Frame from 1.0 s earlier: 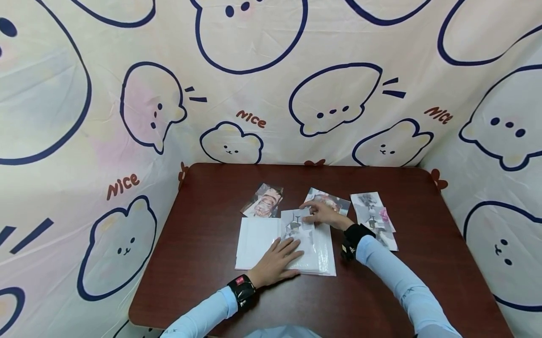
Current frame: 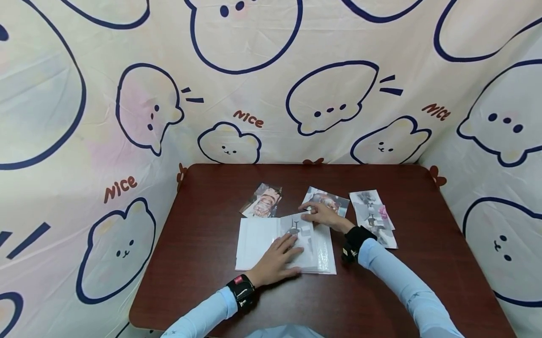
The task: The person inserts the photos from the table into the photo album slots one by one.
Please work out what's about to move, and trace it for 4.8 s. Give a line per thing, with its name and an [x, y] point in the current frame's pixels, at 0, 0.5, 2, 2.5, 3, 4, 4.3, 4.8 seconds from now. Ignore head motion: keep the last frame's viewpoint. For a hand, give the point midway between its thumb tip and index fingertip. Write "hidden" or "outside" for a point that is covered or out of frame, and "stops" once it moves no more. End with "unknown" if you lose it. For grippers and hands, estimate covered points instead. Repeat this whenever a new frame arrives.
pale grey photo: [296, 238] [269, 240] hidden hidden hidden hidden hidden hidden
pink cat photo: [264, 202] [264, 202] [264, 202] [264, 195] [269, 193] [285, 190] [292, 189] [293, 192]
left hand: [310, 257] [270, 217] [257, 208] [258, 197] [272, 194] [288, 212] [303, 230] [308, 233]
right hand: [309, 212] [285, 221] [278, 250] [278, 245] [291, 197] [306, 193] [312, 192] [313, 196]

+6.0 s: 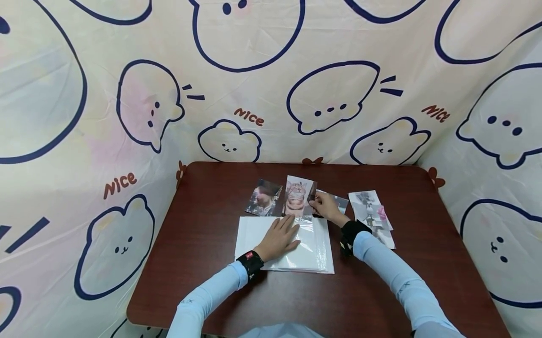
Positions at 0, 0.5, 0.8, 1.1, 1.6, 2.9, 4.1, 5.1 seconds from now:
pink cat photo: [299, 197] [296, 204] [295, 205] [294, 208] [295, 217] [295, 241] hidden hidden
left hand: [307, 233] [307, 232] [308, 237] [306, 251] [308, 259] [308, 260] [254, 221] [262, 205]
right hand: [319, 202] [314, 202] [315, 188] [311, 190] [309, 199] [312, 219] [274, 240] [276, 247]

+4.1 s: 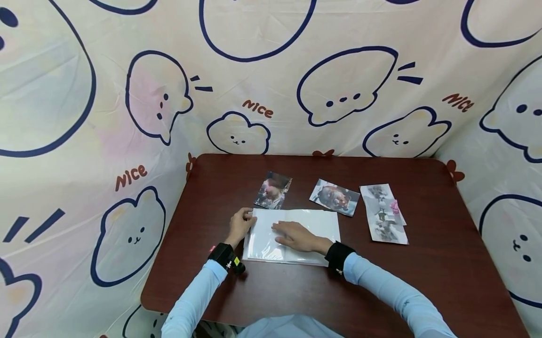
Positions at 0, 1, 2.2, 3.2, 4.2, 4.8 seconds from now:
dark photo with pink figure: [274, 191] [273, 191] [276, 192] [291, 193] [304, 184] [304, 189]
left hand: [263, 214] [271, 198] [276, 190] [290, 195] [315, 226] [315, 227]
right hand: [283, 233] [285, 240] [296, 202] [312, 192] [324, 185] [326, 194]

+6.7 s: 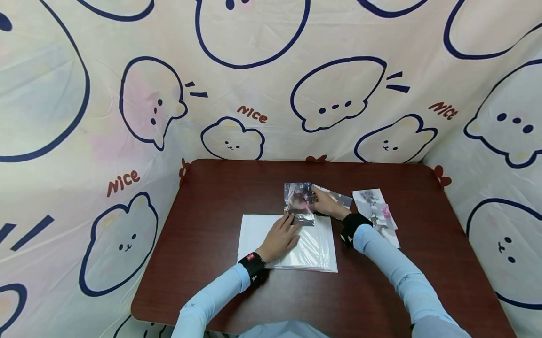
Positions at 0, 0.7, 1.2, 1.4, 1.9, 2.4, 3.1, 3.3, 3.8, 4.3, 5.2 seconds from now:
dark photo with pink figure: [299, 204] [299, 205] [301, 220] [300, 224] [300, 232] [300, 236] hidden hidden hidden hidden hidden
left hand: [308, 231] [309, 260] [309, 260] [309, 260] [309, 259] [310, 256] [259, 217] [256, 222] [274, 227] [305, 251] [307, 252]
right hand: [316, 199] [312, 187] [313, 201] [312, 205] [313, 215] [311, 213] [276, 238] [276, 245] [310, 210] [339, 196] [340, 198]

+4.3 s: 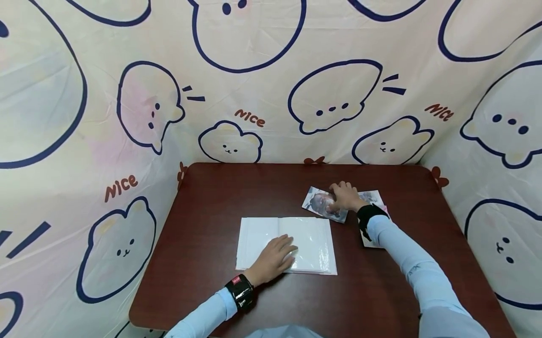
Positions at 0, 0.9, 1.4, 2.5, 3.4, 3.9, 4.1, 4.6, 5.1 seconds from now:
blue-grey photo with red figure: [327, 205] [325, 204] [317, 195] [286, 196] [296, 192] [297, 192] [298, 191] [297, 196] [302, 197]
left hand: [305, 253] [307, 254] [299, 218] [283, 204] [299, 225] [310, 236] stops
right hand: [338, 198] [338, 200] [332, 192] [312, 198] [315, 201] [317, 203] [317, 203] [317, 208] [324, 209]

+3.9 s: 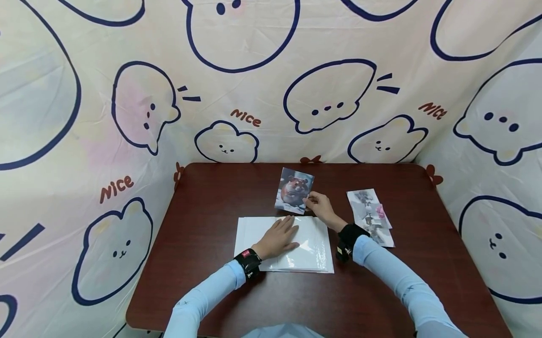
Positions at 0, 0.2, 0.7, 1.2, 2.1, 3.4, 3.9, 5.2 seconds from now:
blue-grey photo with red figure: [294, 191] [295, 191] [294, 195] [298, 196] [297, 197] [296, 209] [296, 216] [295, 240]
left hand: [307, 234] [307, 235] [307, 235] [307, 234] [307, 234] [312, 259] [313, 259] unknown
right hand: [313, 201] [313, 202] [314, 207] [321, 208] [316, 203] [310, 192] [309, 197] [308, 219]

